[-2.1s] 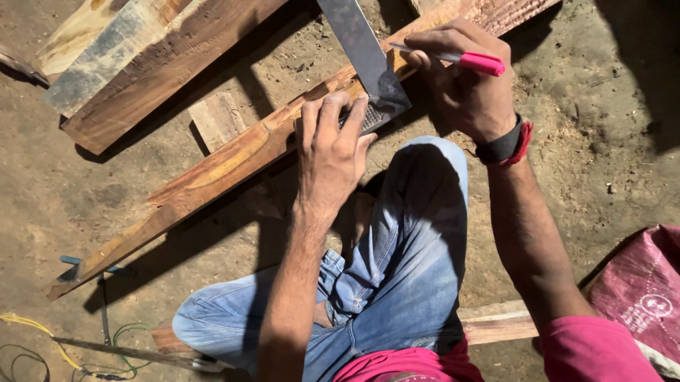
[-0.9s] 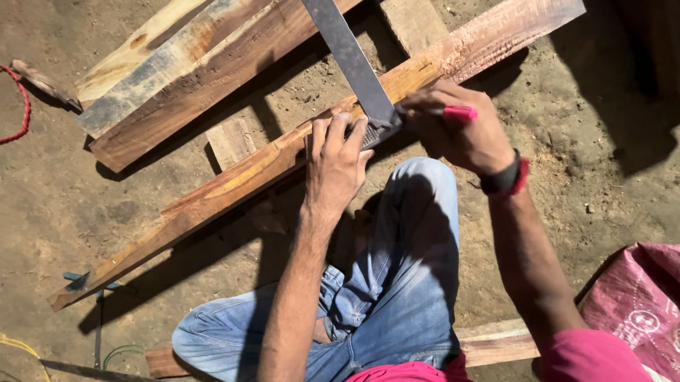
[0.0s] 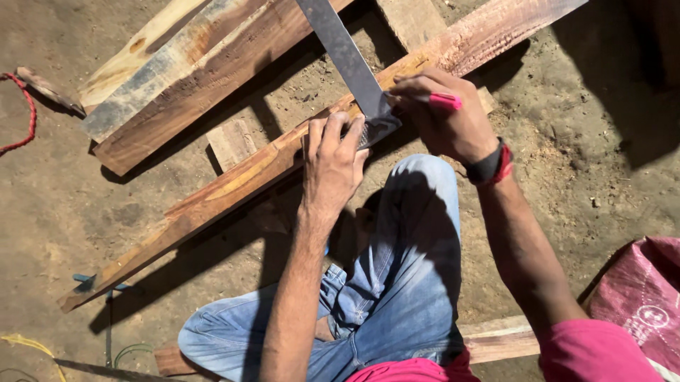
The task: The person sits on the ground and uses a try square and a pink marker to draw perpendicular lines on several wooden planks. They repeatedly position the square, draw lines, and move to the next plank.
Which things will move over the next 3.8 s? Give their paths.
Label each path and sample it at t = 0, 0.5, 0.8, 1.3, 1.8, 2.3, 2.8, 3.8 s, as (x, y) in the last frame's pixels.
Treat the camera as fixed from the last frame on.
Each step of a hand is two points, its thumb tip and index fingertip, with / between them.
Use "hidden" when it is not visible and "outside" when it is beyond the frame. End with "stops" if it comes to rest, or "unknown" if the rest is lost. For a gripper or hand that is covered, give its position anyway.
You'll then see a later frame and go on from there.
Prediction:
metal try square: (357, 76) (357, 78) (356, 82) (379, 72) stops
pink marker pen: (430, 99) (435, 106) (501, 56) (439, 56) (438, 57) (441, 56) (439, 56) (442, 80)
left hand: (365, 154)/(360, 120) (366, 153)/(359, 119) (365, 149)/(357, 118) (383, 143)/(379, 110) (381, 139)/(377, 107) stops
right hand: (398, 104)/(396, 92) (409, 117)/(408, 106) (473, 45)/(469, 29) (423, 50)/(411, 49) (424, 51)/(412, 47) (426, 50)/(411, 47) (424, 49)/(410, 46) (415, 83)/(409, 72)

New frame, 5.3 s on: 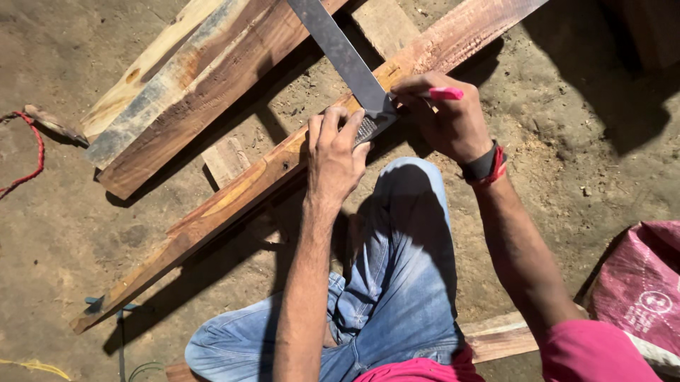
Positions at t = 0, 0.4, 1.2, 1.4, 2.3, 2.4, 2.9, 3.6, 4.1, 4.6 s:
metal try square: (355, 73) (355, 72) (315, 202) (311, 216) (446, 173) (434, 146) (232, 171) (223, 182) (228, 181) (233, 180)
pink marker pen: (430, 93) (438, 94) (298, 250) (300, 255) (90, 311) (102, 300) (187, 229) (191, 227) (195, 222) (198, 222)
yellowish wooden plank with a dark stain: (251, 185) (251, 185) (251, 185) (251, 185) (296, 143) (312, 133) (362, 99) (340, 119) (335, 123) (335, 122)
left hand: (365, 145)/(360, 113) (368, 145)/(361, 111) (322, 278)/(300, 257) (315, 258)/(325, 246) (109, 295)/(93, 287) (123, 276)/(105, 277) (207, 214)/(193, 215) (207, 214)/(195, 212) (210, 212)/(199, 210) (214, 211)/(201, 208)
right hand: (403, 96)/(396, 87) (411, 101)/(406, 94) (322, 269)/(326, 254) (323, 280)/(321, 271) (437, 202)/(447, 181) (422, 200)/(431, 175) (288, 203)/(261, 185) (274, 207)/(255, 192) (280, 202)/(254, 187) (282, 204)/(258, 184)

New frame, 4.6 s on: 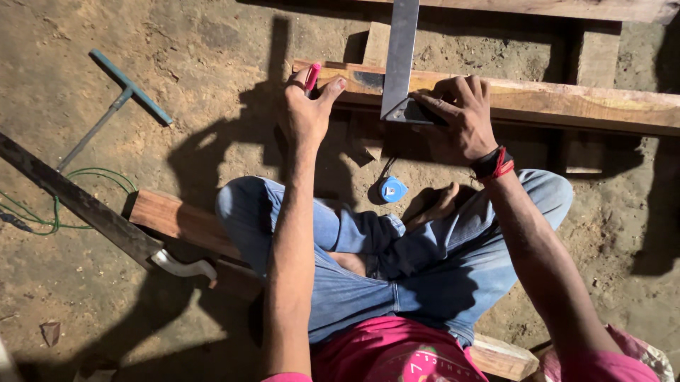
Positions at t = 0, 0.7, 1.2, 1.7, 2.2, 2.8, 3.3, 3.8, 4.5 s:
metal try square: (398, 72) (398, 72) (398, 68) (396, 67) (394, 67) (393, 67) (392, 66) (450, 74) (610, 237)
pink marker pen: (311, 80) (310, 77) (304, 63) (366, 86) (363, 81) (363, 92) (365, 83) (310, 157) (377, 236)
left hand: (342, 83)/(321, 70) (343, 82)/(320, 66) (318, 50)/(329, 45) (383, 69)/(384, 66) (382, 75)/(378, 81) (375, 80)/(380, 71) (371, 74)/(380, 68) (336, 150)/(335, 144) (410, 233)/(417, 229)
right hand: (417, 128)/(418, 94) (418, 128)/(419, 95) (419, 127)/(418, 94) (419, 130)/(413, 95) (416, 130)/(410, 94) (414, 130)/(410, 95) (413, 129)/(411, 96) (446, 134)/(456, 107) (570, 251)/(570, 230)

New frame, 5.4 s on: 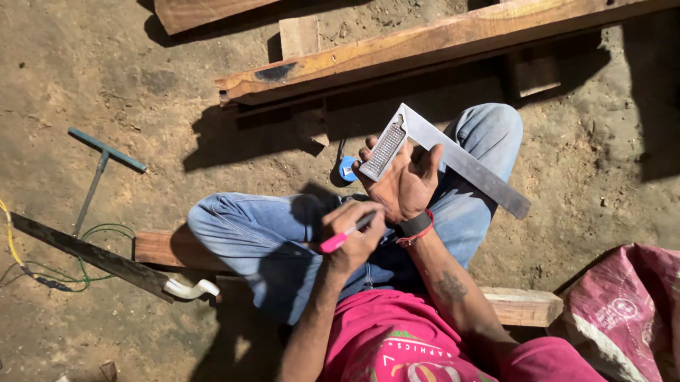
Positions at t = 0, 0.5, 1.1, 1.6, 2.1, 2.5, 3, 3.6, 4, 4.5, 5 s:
metal try square: (436, 143) (433, 145) (428, 146) (428, 146) (428, 145) (430, 144) (431, 144) (429, 141) (430, 139) (413, 68) (297, 50)
pink marker pen: (350, 231) (349, 226) (341, 220) (336, 221) (336, 225) (337, 224) (337, 225) (344, 232) (337, 220) (265, 219) (258, 224)
left hand: (378, 208)/(375, 203) (377, 205)/(376, 202) (371, 204)/(372, 201) (366, 206)/(363, 202) (367, 206)/(364, 202) (366, 201)/(362, 197) (366, 202)/(363, 198) (372, 206)/(370, 201) (371, 205)/(369, 201) (292, 188)/(290, 182) (278, 196)/(274, 192)
right hand: (444, 145)/(394, 128) (441, 151)/(390, 129) (433, 155)/(392, 126) (433, 156)/(394, 125) (434, 152)/(388, 126) (437, 152)/(391, 137) (438, 152)/(387, 129) (436, 149)/(385, 128) (441, 146)/(388, 126) (388, 149)/(404, 110) (337, 100)/(325, 74)

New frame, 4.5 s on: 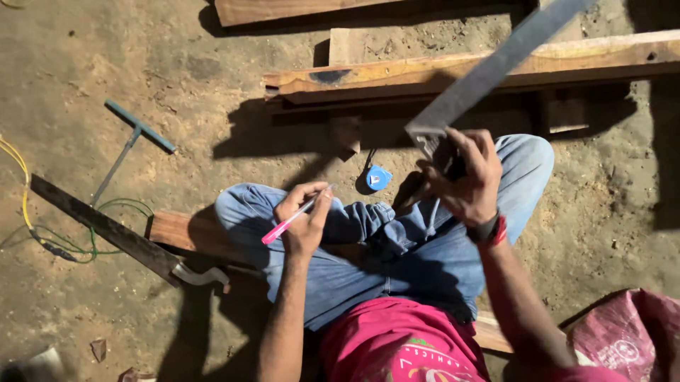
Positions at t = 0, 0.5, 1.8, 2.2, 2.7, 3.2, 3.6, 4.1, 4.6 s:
metal try square: (462, 95) (350, 62) (339, 73) (345, 72) (331, 68) (330, 69) (330, 69) (353, 64) (322, 70)
pink marker pen: (294, 218) (282, 221) (288, 224) (279, 209) (306, 82) (298, 87) (306, 110) (269, 196) (277, 192)
left hand: (325, 191)/(323, 185) (306, 197)/(302, 192) (308, 200)/(304, 195) (301, 180)/(299, 173) (313, 71)/(312, 67) (306, 73)/(305, 73) (310, 91)/(311, 95) (280, 172)/(275, 166) (286, 171)/(280, 165)
right hand: (425, 167)/(448, 132) (379, 114)/(373, 88) (364, 114)/(361, 84) (375, 115)/(372, 87) (362, 116)/(352, 89) (358, 116)/(350, 90) (361, 119)/(352, 90) (374, 111)/(375, 81) (349, 115)/(342, 85)

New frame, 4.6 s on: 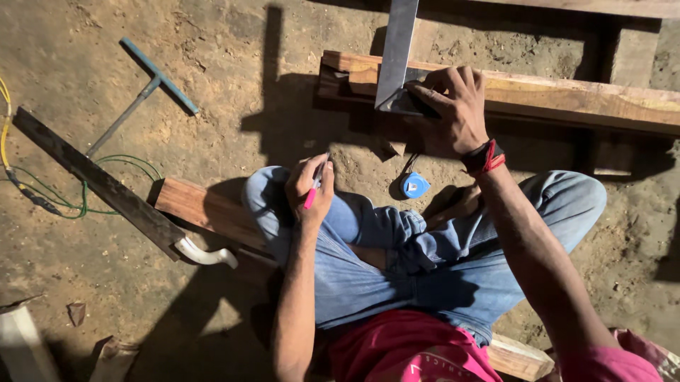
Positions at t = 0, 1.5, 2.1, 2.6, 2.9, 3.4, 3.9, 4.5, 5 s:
metal try square: (393, 64) (643, 212) (616, 204) (626, 200) (617, 194) (635, 195) (629, 201) (629, 231) outside
pink marker pen: (316, 185) (524, 108) (520, 67) outside (275, 71) (310, 99) (349, 125) (453, 102) (537, 125)
yellowish wooden plank with a dark stain: (561, 98) (641, 106) (660, 86) outside outside stops
reddish wooden plank with a cracked end: (526, 119) (526, 119) (526, 119) (526, 119) (526, 119) (548, 107) (554, 114) (528, 109) (602, 83)
left hand: (328, 163)/(323, 156) (534, 126)/(543, 85) (515, 106)/(539, 57) outside (296, 47)/(268, 38) (330, 73)/(323, 73) (374, 105)/(349, 76) (449, 114)/(473, 77) (573, 176)/(579, 75)
right hand: (408, 118)/(410, 85) (556, 229)/(593, 225) (545, 230)/(583, 221) (548, 226)/(581, 219) (550, 221)/(580, 217) (556, 225)/(589, 216) (560, 225)/(594, 218) (589, 222)/(631, 222) outside

